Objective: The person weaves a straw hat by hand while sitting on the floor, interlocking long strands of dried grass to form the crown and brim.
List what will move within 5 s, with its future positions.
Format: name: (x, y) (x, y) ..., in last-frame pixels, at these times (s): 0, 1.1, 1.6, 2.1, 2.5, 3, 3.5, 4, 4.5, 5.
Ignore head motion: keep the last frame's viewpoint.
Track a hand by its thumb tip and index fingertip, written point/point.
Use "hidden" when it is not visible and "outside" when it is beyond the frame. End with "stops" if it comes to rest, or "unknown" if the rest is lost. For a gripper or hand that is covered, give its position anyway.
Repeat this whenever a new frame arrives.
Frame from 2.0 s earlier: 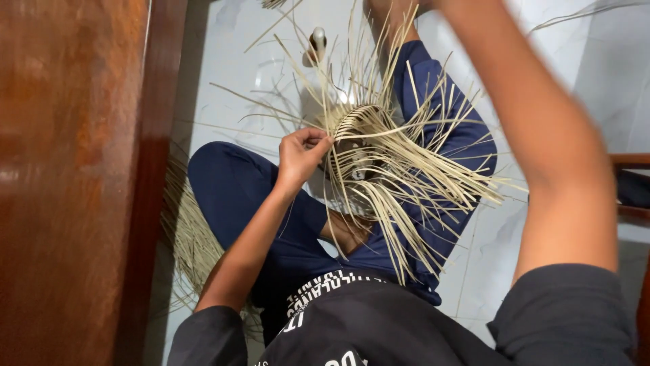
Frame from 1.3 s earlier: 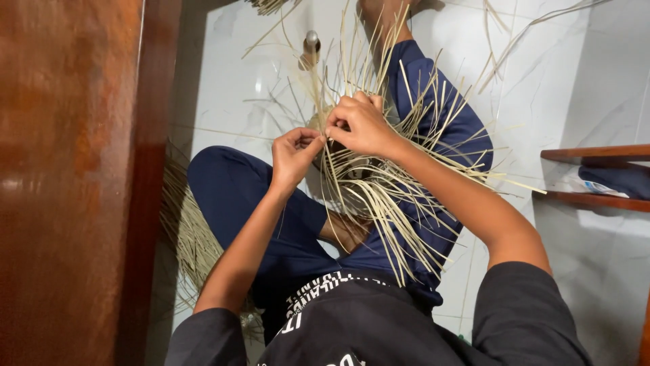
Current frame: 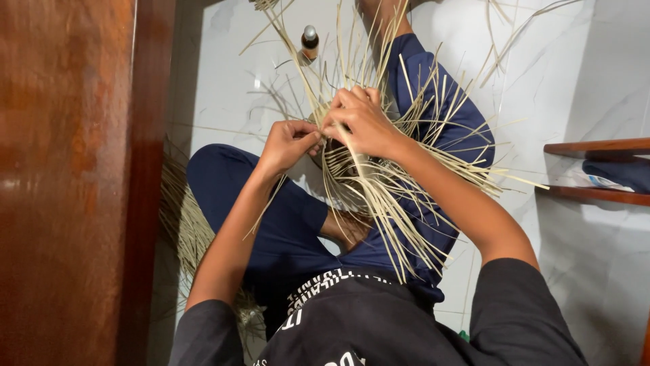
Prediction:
left hand: (320, 136)/(321, 131) (320, 137)/(315, 131) (321, 136)/(320, 132) (320, 136)/(320, 132) (323, 136)/(323, 130) (321, 132)/(321, 132) (324, 131)/(323, 133) (323, 134)/(321, 133) (321, 132)/(316, 127) (320, 117)/(315, 122)
right hand: (324, 134)/(331, 130) (318, 128)/(328, 124) (325, 138)/(331, 132) (317, 121)/(324, 123) (320, 126)/(329, 119) (334, 149)/(337, 151) (331, 107)/(326, 111) (336, 69)/(337, 70) (323, 126)/(329, 122) (339, 147)/(318, 145)

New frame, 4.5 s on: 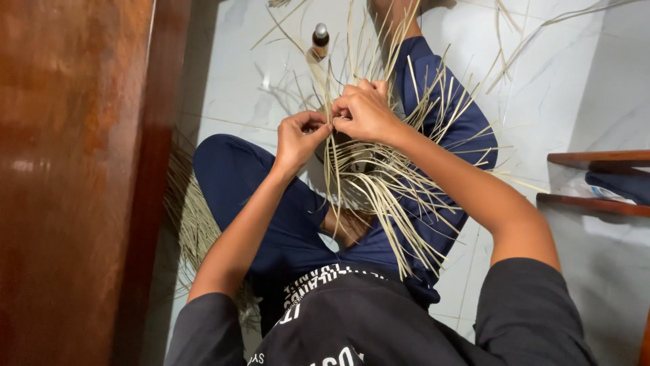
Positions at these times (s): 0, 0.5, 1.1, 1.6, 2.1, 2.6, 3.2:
partly woven straw hat: (360, 146) (355, 144) (347, 136) (347, 136) (348, 138) (364, 154) (364, 154)
long dried grass strand: hidden hidden hidden hidden hidden (314, 238) (380, 131)
left hand: (332, 127)/(327, 122) (332, 112)/(326, 117) (222, 122)/(223, 127) (200, 225)/(190, 224) (207, 226)/(208, 227) (337, 259)/(336, 253) (358, 165)/(352, 176)
right hand: (334, 121)/(340, 118) (348, 143)/(328, 140) (354, 159)/(330, 167) (352, 161)/(333, 167) (355, 166)/(334, 170) (325, 240)/(303, 234) (402, 83)/(404, 91)

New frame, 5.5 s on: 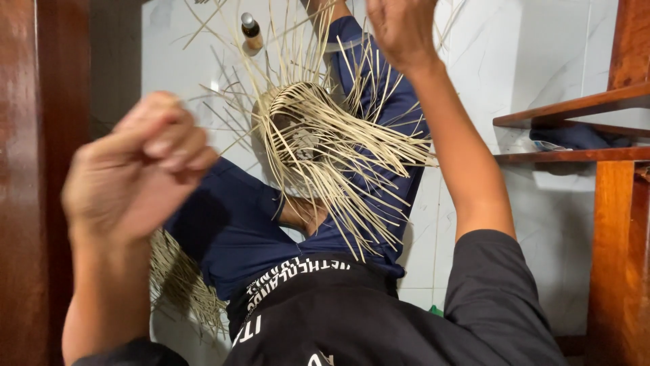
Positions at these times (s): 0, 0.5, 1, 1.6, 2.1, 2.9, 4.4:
long dried grass strand: (274, 67) (208, 35) (233, 56) (290, 100) (302, 91) (261, 37) (237, 154)

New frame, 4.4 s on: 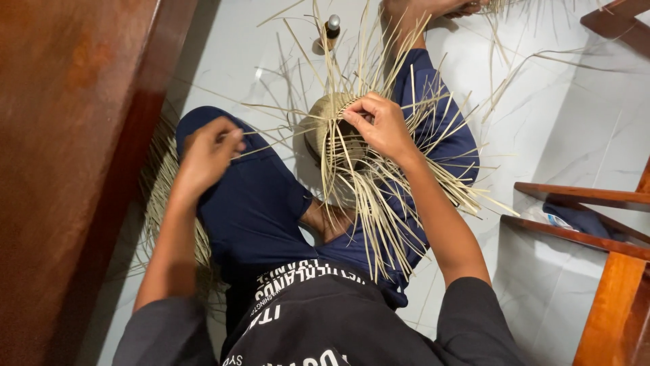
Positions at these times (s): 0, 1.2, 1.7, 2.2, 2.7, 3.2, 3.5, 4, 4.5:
partly woven straw hat: (343, 134) (353, 136) (355, 140) (353, 144) (350, 151) (348, 145) (349, 145) (351, 135) (353, 140)
small orange and black spray bottle: (329, 34) (329, 34) (329, 34) (329, 34) (329, 34) (329, 34) (334, 41) (473, 93) (459, 106)
left hand: (240, 132)/(244, 135) (327, 122)/(326, 122) (330, 120)/(332, 119) (326, 123)/(328, 121) (326, 125)/(329, 123) (320, 128)/(323, 127) (321, 134)/(323, 130) (320, 128)/(322, 123) (320, 128)/(322, 124)
right hand: (344, 115)/(345, 114) (335, 123)/(347, 129) (347, 149)/(341, 122) (334, 128)/(335, 127) (334, 121)/(342, 120) (347, 62)/(344, 41) (334, 48)/(333, 44) (480, 107)/(474, 113) (451, 118)/(449, 124)

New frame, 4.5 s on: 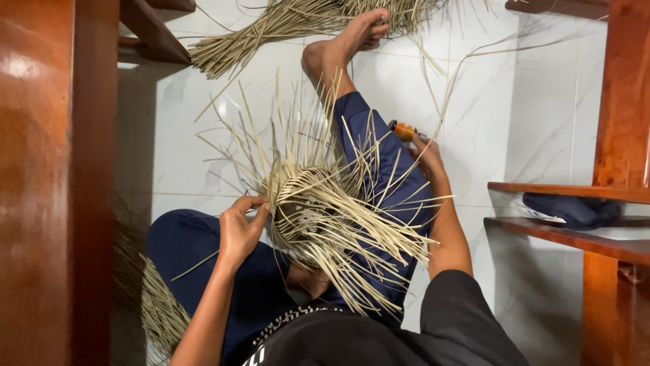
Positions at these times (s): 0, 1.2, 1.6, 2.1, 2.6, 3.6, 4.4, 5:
partly woven straw hat: (303, 205) (309, 215) (320, 216) (299, 230) (284, 232) (291, 234) (290, 262) (291, 253)
small orange and black spray bottle: (405, 132) (464, 128) (464, 128) (464, 128) (450, 117) hidden hidden hidden
left hand: (266, 205)/(268, 200) (273, 210)/(274, 204) (283, 204)/(284, 199) (265, 223)/(263, 218) (244, 237)/(245, 231) (251, 237)/(251, 232) stops
right hand: (412, 132)/(413, 135) (388, 117)/(396, 93) (350, 197)/(345, 182) (435, 101)/(453, 89) (442, 107)/(447, 110) (415, 136)/(431, 131) (260, 245)/(261, 233) (255, 235)/(268, 229)

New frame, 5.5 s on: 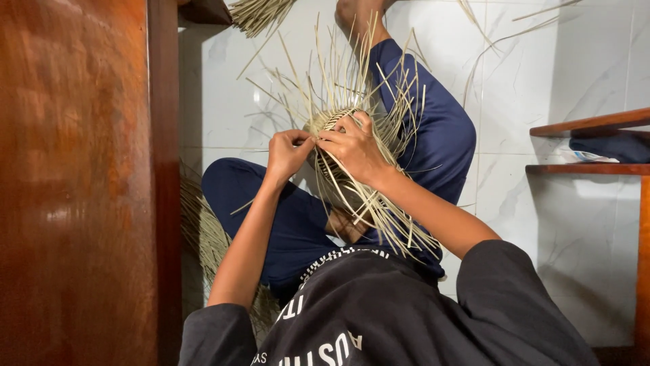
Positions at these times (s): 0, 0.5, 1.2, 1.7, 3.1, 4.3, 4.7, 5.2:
partly woven straw hat: (343, 150) (346, 152) (347, 147) (347, 148) (346, 146) (329, 154) (318, 158) (321, 157)
left hand: (314, 139)/(314, 137) (316, 140)/(316, 139) (315, 141)/(315, 144) (312, 141)/(310, 148) (316, 148)/(312, 150) (290, 153)/(290, 155) (291, 152)/(290, 149) (290, 151)/(288, 146)
right hand: (325, 142)/(322, 142) (321, 118)/(324, 120) (335, 172)/(342, 174) (360, 248)/(366, 248) (510, 133)/(514, 127) (219, 200)/(221, 202) (309, 161)/(291, 143) (288, 146)/(299, 137)

